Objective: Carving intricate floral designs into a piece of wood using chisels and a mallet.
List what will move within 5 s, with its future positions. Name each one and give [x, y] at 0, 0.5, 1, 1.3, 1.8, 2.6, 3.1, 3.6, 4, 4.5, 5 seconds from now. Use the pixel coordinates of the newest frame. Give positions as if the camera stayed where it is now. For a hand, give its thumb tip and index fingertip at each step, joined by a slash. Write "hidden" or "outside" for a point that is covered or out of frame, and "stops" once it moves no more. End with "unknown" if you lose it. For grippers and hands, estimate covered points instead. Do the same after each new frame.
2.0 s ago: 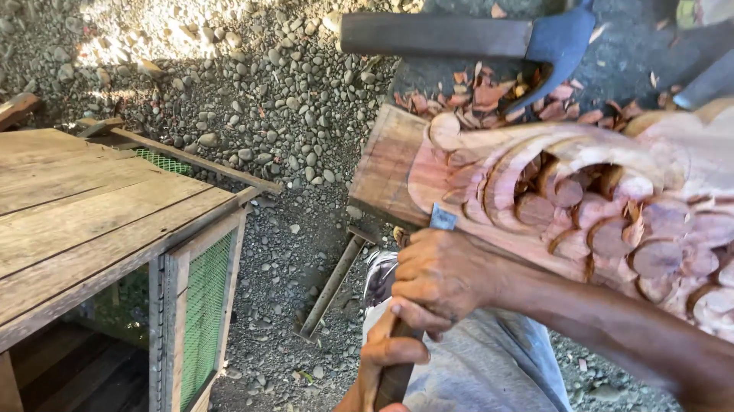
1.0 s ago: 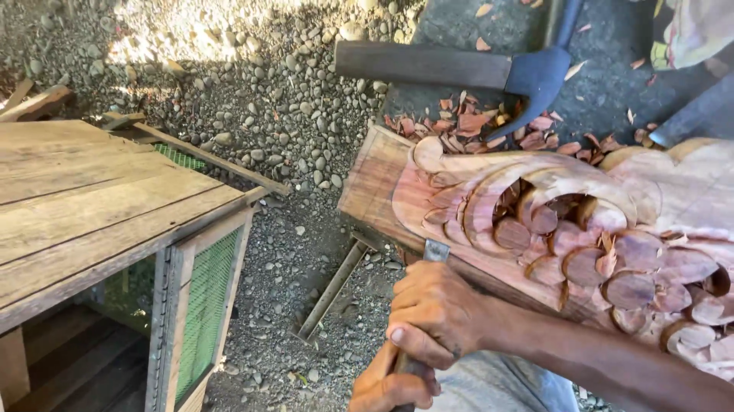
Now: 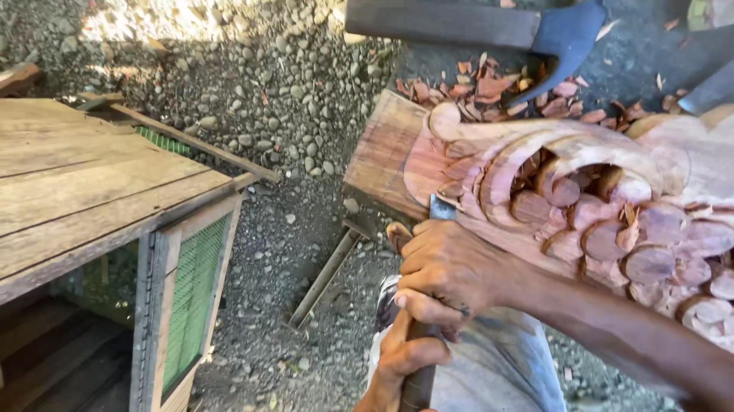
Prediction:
wide chisel with brown wooden handle: [427, 315] [430, 317] [555, 342] [462, 342] [421, 333] [386, 312] [387, 304] [445, 335] [443, 332] [447, 327] [448, 324]
left hand: [437, 400]/[442, 363] [449, 370]/[444, 360] [474, 397]/[475, 352] [473, 406]/[479, 399] [443, 393]/[431, 395] [365, 401]/[395, 359] [342, 389]/[380, 343] outside [465, 390]/[458, 386] [467, 396]/[459, 387] [475, 388]/[470, 383]
right hand: [406, 309]/[431, 297] [408, 311]/[432, 303] [459, 324]/[479, 311] [441, 364]/[469, 338] [398, 341]/[425, 328] [372, 298]/[401, 295] [379, 295]/[402, 290] [433, 325]/[460, 320] [426, 327]/[452, 319] [433, 322]/[459, 316] [433, 319]/[460, 311]

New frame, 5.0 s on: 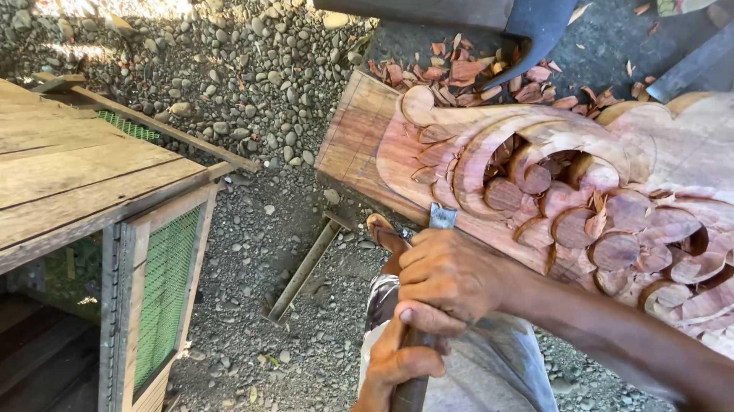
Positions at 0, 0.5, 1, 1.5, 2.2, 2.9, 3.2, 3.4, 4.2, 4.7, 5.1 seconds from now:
wide chisel with brown wooden handle: [420, 318] [506, 362] [463, 351] [397, 325] [411, 305] [489, 319] [404, 322] [372, 307] [369, 289] [374, 300] [366, 282]
left hand: [447, 383]/[443, 378] [415, 319]/[414, 284] [406, 359]/[400, 340] [432, 377]/[418, 369] [437, 397]/[437, 340] unknown
right hand: [403, 313]/[432, 304] [482, 360]/[497, 357] [440, 347]/[466, 344] [384, 328]/[406, 303] [391, 291]/[417, 278] [431, 338]/[456, 316] [381, 337]/[412, 306] [354, 313]/[384, 285] [356, 276]/[379, 270] [368, 269]/[395, 268] [359, 261]/[381, 258]

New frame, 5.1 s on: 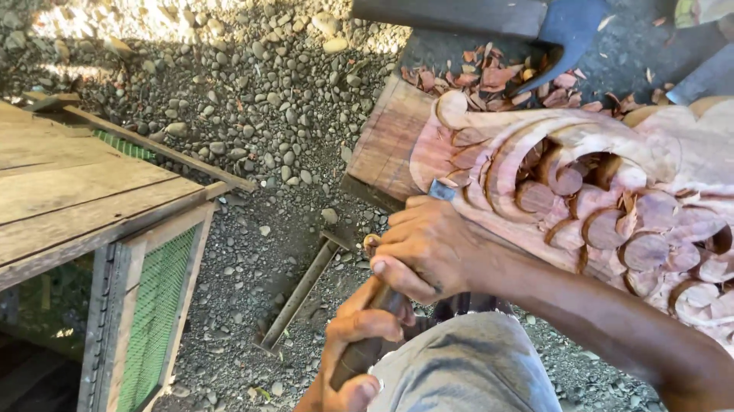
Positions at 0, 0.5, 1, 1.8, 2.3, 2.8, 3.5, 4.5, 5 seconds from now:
wide chisel with brown wooden handle: [388, 292] [431, 332] [413, 320] [416, 310] [402, 331] [433, 364] outside hidden hidden
narrow chisel with dark wooden handle: hidden hidden hidden hidden hidden hidden [621, 3] outside [432, 306]
left hand: [366, 384]/[397, 335] [448, 405]/[444, 394] [431, 384]/[424, 374] [430, 402]/[440, 354] unknown
right hand: [379, 270]/[399, 269] [418, 338]/[420, 315] [400, 307]/[419, 300] [401, 296]/[420, 285] [391, 321]/[417, 302] [416, 371]/[436, 341] outside outside [452, 312]/[467, 275]

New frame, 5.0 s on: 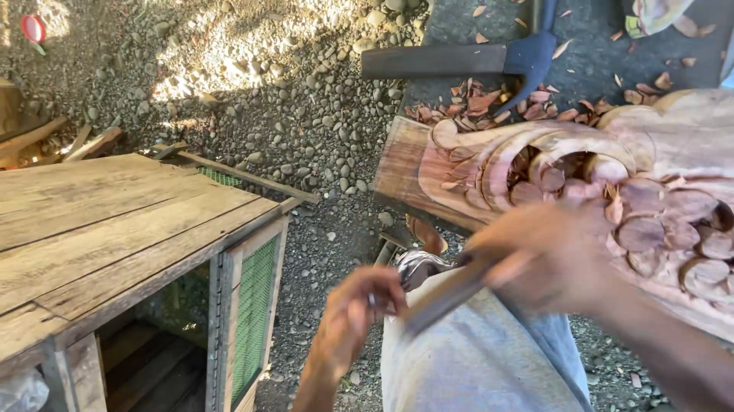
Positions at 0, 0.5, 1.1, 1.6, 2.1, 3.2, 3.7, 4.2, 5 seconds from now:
narrow chisel with dark wooden handle: [482, 272] [406, 291] [408, 299] [409, 293] [402, 266] [409, 285] [402, 257] [406, 261] [400, 290]
left hand: [373, 304]/[402, 282] [399, 337]/[398, 294] [397, 335]/[400, 308] [399, 328]/[404, 306] [358, 333]/[358, 329] [399, 321]/[395, 301] [384, 286]/[383, 268] [394, 293]/[394, 273] [394, 336]/[399, 305]
right hand: [498, 271]/[510, 246] [391, 299]/[417, 278] [393, 299]/[416, 282] [391, 298]/[417, 277] [384, 253]/[408, 248] [391, 277]/[419, 270] [385, 249]/[407, 250] [392, 249]/[408, 250] [390, 288]/[411, 273]

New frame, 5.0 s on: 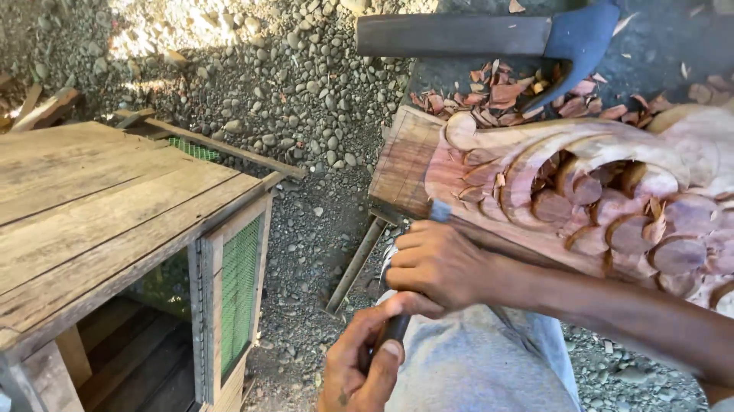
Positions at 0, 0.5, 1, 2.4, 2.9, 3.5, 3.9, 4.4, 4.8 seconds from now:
narrow chisel with dark wooden handle: [404, 300] [403, 297] [410, 288] [412, 275] [409, 279] [411, 272] [410, 259] [400, 255] [465, 324]
left hand: [396, 352]/[403, 317] [388, 342]/[390, 312] [395, 326]/[396, 301] [397, 313]/[399, 290] [386, 332]/[389, 303] [391, 316]/[394, 289] [380, 317]/[384, 289] [355, 325]/[353, 325] [394, 357]/[373, 354]
right hand: [390, 311]/[416, 288] [381, 300]/[413, 285] [387, 282]/[415, 277] [387, 260]/[414, 264] [387, 274]/[414, 271] [390, 266]/[421, 265] [392, 250]/[419, 253] [389, 239]/[418, 246] [450, 315]/[468, 313]

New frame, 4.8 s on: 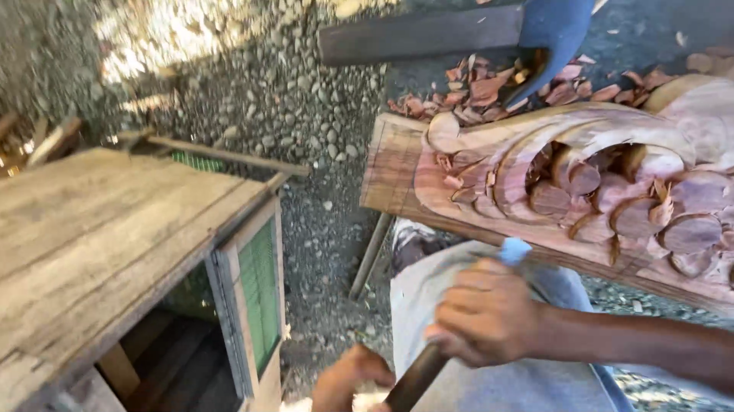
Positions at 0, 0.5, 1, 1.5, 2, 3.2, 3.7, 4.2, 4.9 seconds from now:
narrow chisel with dark wooden handle: [452, 332] [548, 217] [545, 233] [523, 297] [364, 310] [379, 294] [373, 288] [371, 295] [370, 269]
left hand: [390, 373]/[370, 372] [398, 192]/[389, 173] [444, 146]/[442, 111] [444, 315]/[441, 284] [346, 355]/[343, 326] [375, 343]/[368, 323] [365, 332]/[362, 319] [367, 344]/[358, 331] [359, 322]/[358, 296]
right hand: [436, 324]/[455, 320] [537, 199]/[552, 208] [533, 222]/[546, 229] [508, 280]/[522, 284] [386, 179]/[397, 94] [363, 318]/[386, 277] [349, 292]/[377, 272] [348, 295]/[377, 274] [351, 277]/[374, 263]

